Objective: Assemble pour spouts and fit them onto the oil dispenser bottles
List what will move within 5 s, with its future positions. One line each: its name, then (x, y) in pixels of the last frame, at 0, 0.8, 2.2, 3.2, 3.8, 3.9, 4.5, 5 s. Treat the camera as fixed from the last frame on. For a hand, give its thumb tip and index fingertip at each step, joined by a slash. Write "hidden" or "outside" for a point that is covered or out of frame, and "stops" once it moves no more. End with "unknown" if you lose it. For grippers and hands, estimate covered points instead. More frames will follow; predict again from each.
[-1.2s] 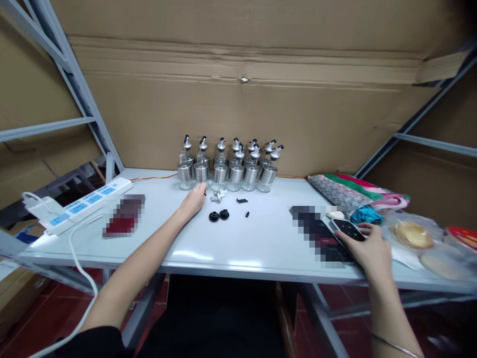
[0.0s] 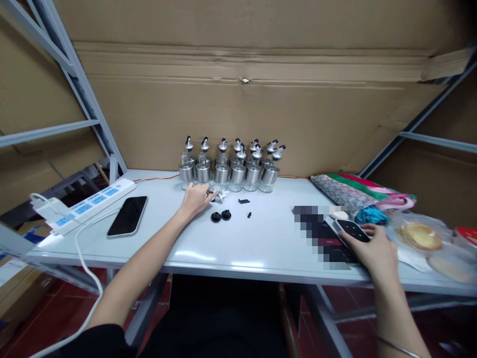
black and silver handheld device with indicator lights: (353, 230) (353, 230) (353, 230) (360, 228) (359, 226) (358, 226) (362, 228) (362, 228)
silver and black pour spout: (213, 194) (231, 174) (233, 189) (226, 185) (226, 185) (226, 185) (226, 185) (229, 182)
left hand: (215, 191)/(208, 196) (236, 172)/(227, 181) (243, 187)/(234, 177) (234, 182)/(226, 176) (235, 182)/(227, 177) (235, 182)/(227, 177) (234, 183)/(224, 178) (237, 184)/(232, 175)
right hand: (339, 229)/(360, 230) (339, 230)/(360, 230) (339, 230)/(364, 230) (345, 230)/(371, 225) (346, 230)/(369, 220) (344, 229)/(369, 219) (345, 229)/(373, 222) (345, 229)/(372, 223)

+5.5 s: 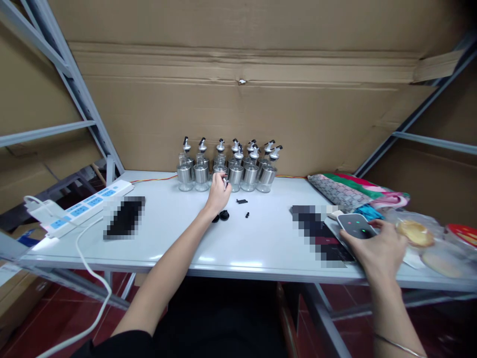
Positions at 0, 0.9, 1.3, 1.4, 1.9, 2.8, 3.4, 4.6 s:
left hand: (227, 184)/(228, 178) (228, 168)/(232, 178) (226, 170)/(228, 181) (229, 172)/(230, 181) (228, 170)/(221, 175) (223, 169)/(219, 174) (220, 166)/(218, 177) (231, 175)/(223, 185)

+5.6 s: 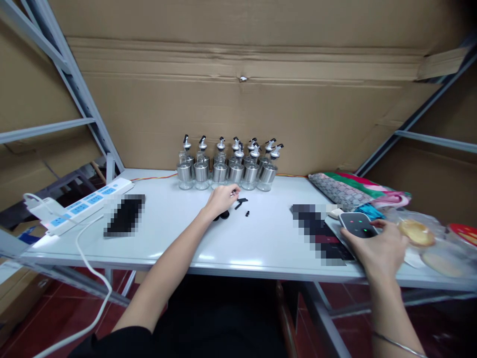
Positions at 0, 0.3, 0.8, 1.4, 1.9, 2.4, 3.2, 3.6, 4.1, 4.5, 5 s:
silver and black pour spout: (232, 193) (226, 180) (225, 179) (220, 182) (219, 180) (219, 179) (220, 179) (220, 179) (220, 181) (221, 181) (225, 185)
left hand: (238, 196)/(241, 194) (233, 181)/(231, 175) (231, 170)/(231, 173) (223, 166)/(226, 172) (221, 165)/(224, 170) (221, 165)/(224, 170) (223, 166)/(225, 171) (222, 168)/(225, 172) (223, 168)/(226, 173) (223, 169)/(226, 173) (231, 177)/(230, 180)
right hand: (342, 226)/(367, 223) (342, 227)/(367, 223) (342, 226)/(367, 223) (342, 226)/(368, 223) (339, 227)/(362, 211) (345, 226)/(380, 212) (354, 225)/(362, 216) (356, 226)/(359, 216) (356, 226)/(361, 218) (354, 225)/(361, 217) (351, 225)/(362, 218)

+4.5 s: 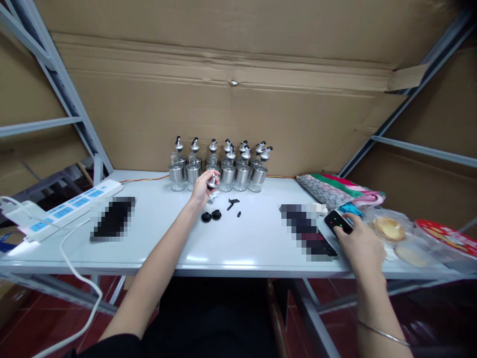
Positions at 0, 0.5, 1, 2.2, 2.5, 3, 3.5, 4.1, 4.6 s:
silver and black pour spout: (212, 182) (217, 186) (214, 189) (212, 187) (214, 187) (210, 185) (217, 186) (222, 189) (226, 192)
left hand: (214, 171)/(218, 175) (223, 179)/(222, 181) (218, 178)/(215, 181) (214, 178)/(216, 179) (217, 179)/(218, 180) (216, 175)/(211, 178) (226, 188)/(225, 187) (233, 211)/(236, 212) (229, 200)/(236, 188)

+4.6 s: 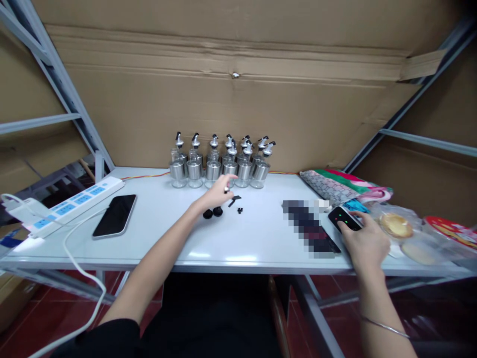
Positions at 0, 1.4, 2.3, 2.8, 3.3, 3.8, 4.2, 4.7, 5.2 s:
silver and black pour spout: (227, 189) (216, 176) (211, 179) (210, 179) (207, 179) (206, 180) (208, 180) (204, 177) (207, 181)
left hand: (230, 197)/(237, 185) (220, 174)/(221, 174) (213, 175)/(215, 171) (216, 170)/(216, 172) (212, 170)/(211, 172) (207, 171)/(210, 173) (209, 171)/(211, 175) (207, 166)/(207, 173) (208, 175)/(212, 174)

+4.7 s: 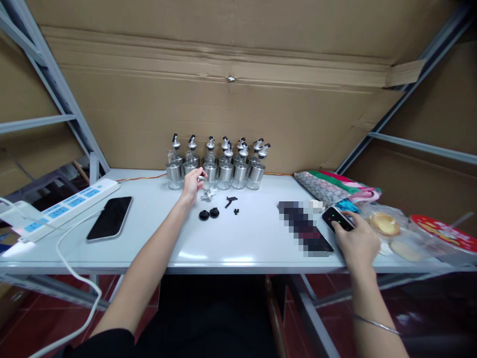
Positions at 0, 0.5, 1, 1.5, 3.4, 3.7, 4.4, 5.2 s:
black and silver handheld device with indicator lights: (338, 220) (337, 220) (337, 220) (337, 220) (210, 297) (205, 277) (210, 279) (209, 282)
silver and black pour spout: (201, 178) (204, 183) (205, 182) (206, 179) (196, 170) (195, 170) (216, 180) (217, 179)
left hand: (204, 168)/(204, 174) (205, 176)/(209, 175) (207, 176)/(210, 176) (211, 173)/(209, 173) (202, 168)/(203, 170) (201, 166)/(201, 169) (220, 183)/(223, 181) (218, 185)/(221, 177)
right hand: (334, 221)/(342, 213) (334, 221)/(342, 213) (334, 220)/(341, 212) (335, 220)/(341, 212) (214, 304)/(201, 294) (203, 272)/(197, 267) (212, 277)/(209, 271) unknown

